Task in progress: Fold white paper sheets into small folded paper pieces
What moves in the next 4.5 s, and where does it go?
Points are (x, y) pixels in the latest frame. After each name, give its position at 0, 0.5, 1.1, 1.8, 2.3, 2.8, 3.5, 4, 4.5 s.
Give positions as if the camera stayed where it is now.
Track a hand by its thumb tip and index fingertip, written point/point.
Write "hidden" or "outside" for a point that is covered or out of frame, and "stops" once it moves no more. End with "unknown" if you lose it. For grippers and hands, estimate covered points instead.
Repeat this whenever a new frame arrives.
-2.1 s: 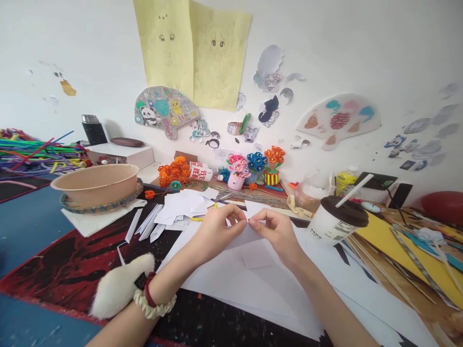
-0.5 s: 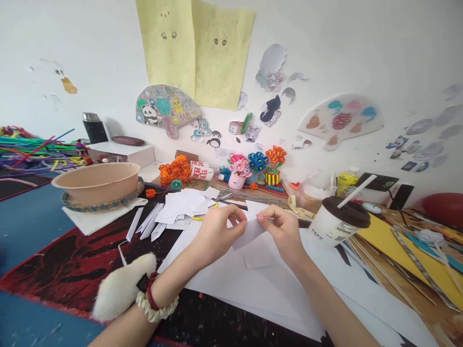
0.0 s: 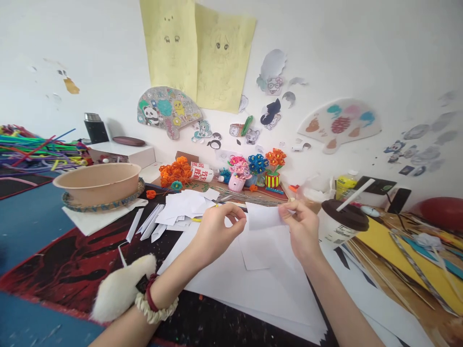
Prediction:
small white paper sheet: (263, 217) (253, 225) (251, 238) (252, 234) (254, 231) (267, 215) (253, 233) (255, 231) (259, 224)
right hand: (281, 207)/(284, 213) (261, 216)/(264, 220) (248, 228)/(247, 233) (254, 226)/(247, 233) (263, 221)/(256, 229) (279, 210)/(277, 213) (260, 223)/(253, 233) (265, 220)/(257, 229) (272, 215)/(265, 222)

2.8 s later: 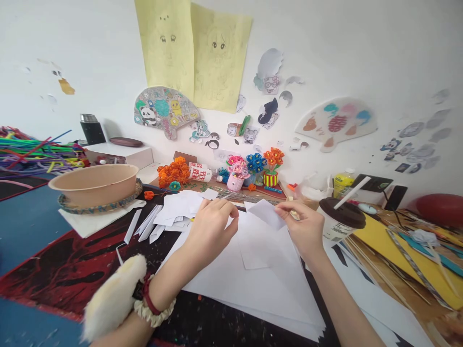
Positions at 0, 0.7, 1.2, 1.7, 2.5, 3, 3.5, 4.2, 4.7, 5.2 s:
small white paper sheet: (265, 214) (251, 233) (253, 230) (257, 223) (249, 222) (247, 224) (231, 218) (242, 219) (242, 225) (242, 226)
left hand: (234, 218)/(236, 222) (241, 224)/(243, 227) (239, 225)/(242, 228) (235, 222)/(239, 225) (242, 219)/(239, 228) (242, 221)/(236, 229) (234, 206)/(230, 215) (235, 211)/(232, 221) (238, 219)/(233, 204) (241, 222)/(238, 220)
right hand: (277, 209)/(275, 212) (258, 222)/(251, 232) (263, 219)/(255, 228) (270, 214)/(263, 221) (260, 212)/(256, 210) (259, 213)/(253, 200) (241, 229)/(231, 217) (252, 217)/(245, 227) (249, 220)/(241, 222) (254, 216)/(249, 224)

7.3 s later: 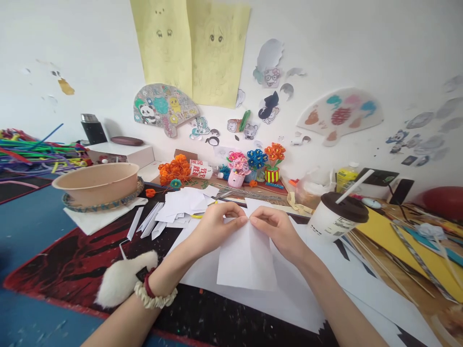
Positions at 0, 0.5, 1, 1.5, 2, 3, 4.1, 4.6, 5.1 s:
small white paper sheet: (247, 255) (246, 252) (247, 242) (244, 228) (245, 223) (244, 213) (246, 212) (230, 202) (241, 209)
torn white paper half: hidden hidden hidden hidden hidden hidden hidden (264, 205) (243, 210)
left hand: (247, 218)/(247, 224) (238, 225)/(232, 231) (237, 222)/(231, 226) (233, 214)/(225, 224) (234, 210)/(225, 221) (235, 214)/(228, 222) (236, 214)/(227, 224) (233, 210)/(225, 219) (237, 212)/(231, 221)
right hand: (251, 219)/(251, 227) (245, 224)/(248, 230) (250, 218)/(248, 217) (254, 215)/(252, 219) (253, 216)/(251, 218) (252, 222)/(251, 221) (254, 215)/(251, 215) (258, 215)/(256, 214) (251, 214)/(237, 217)

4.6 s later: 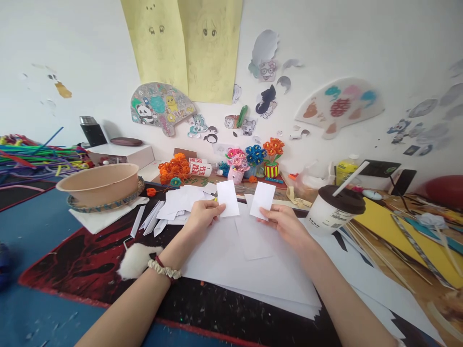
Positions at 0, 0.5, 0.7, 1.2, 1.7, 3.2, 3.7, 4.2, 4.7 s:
small white paper sheet: (228, 199) (239, 205) (212, 185) (190, 196) stops
torn white paper half: (263, 200) (241, 206) (212, 186) hidden hidden hidden hidden hidden hidden
small white paper sheet: (254, 239) (254, 239) (254, 239) (252, 241) (247, 222) (235, 220) (227, 222) stops
left hand: (232, 206)/(224, 215) (236, 208)/(230, 217) (211, 192)/(206, 197) (235, 217)/(231, 215) (234, 207)/(227, 199) (244, 210)/(244, 213) (242, 207)/(240, 212) (241, 206)/(241, 214) (240, 204)/(240, 210)
right hand: (256, 210)/(255, 210) (248, 209)/(236, 213) (255, 211)/(253, 208) (253, 222)/(257, 221) (256, 204)/(256, 196) (246, 213)/(243, 212) (247, 211)/(246, 217) stops

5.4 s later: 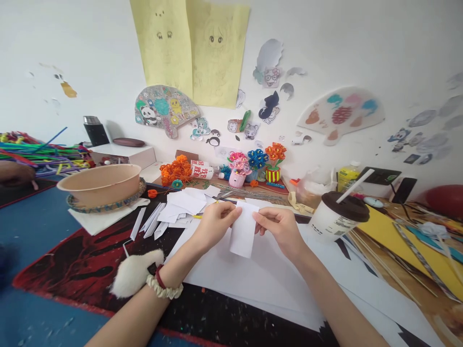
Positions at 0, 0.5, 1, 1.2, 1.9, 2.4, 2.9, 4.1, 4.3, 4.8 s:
small white paper sheet: (245, 228) (246, 224) (253, 215) (254, 214) (246, 210) (249, 238) (246, 232) (254, 240) (245, 225) (244, 221)
left hand: (242, 208)/(237, 222) (245, 213)/(234, 226) (248, 216)/(237, 231) (249, 219)/(241, 230) (231, 202)/(228, 213) (243, 221)/(244, 224) (241, 224)/(243, 230) (239, 214)/(235, 227) (232, 203)/(230, 217) (231, 200)/(227, 214)
right hand: (254, 214)/(252, 224) (257, 210)/(256, 220) (265, 206)/(262, 212) (266, 204)/(264, 209) (260, 212)/(257, 218) (246, 224)/(245, 229) (247, 224)/(245, 228) (252, 225)/(257, 235) (259, 223)/(263, 234) (258, 212)/(252, 216)

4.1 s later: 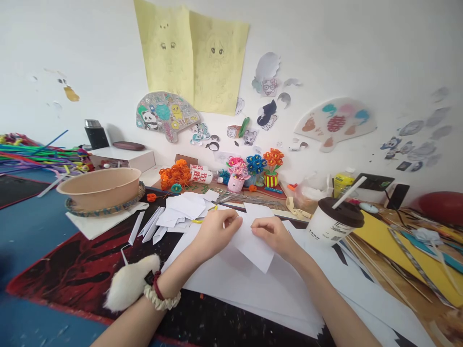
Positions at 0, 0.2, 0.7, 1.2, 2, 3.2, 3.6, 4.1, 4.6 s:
small white paper sheet: (253, 245) (244, 229) (243, 226) (245, 236) (247, 240) (244, 237) (244, 239) (245, 239) (252, 232)
left hand: (239, 219)/(234, 232) (232, 208)/(229, 222) (230, 205)/(227, 219) (236, 222)/(239, 225) (241, 225)/(244, 230) stops
right hand: (251, 230)/(256, 240) (258, 228)/(262, 239) (257, 217)/(251, 221) (248, 226)/(248, 232) (249, 225)/(248, 230) (247, 223)/(247, 221) (246, 224)/(251, 231) (250, 221)/(254, 227) (262, 214)/(267, 221)

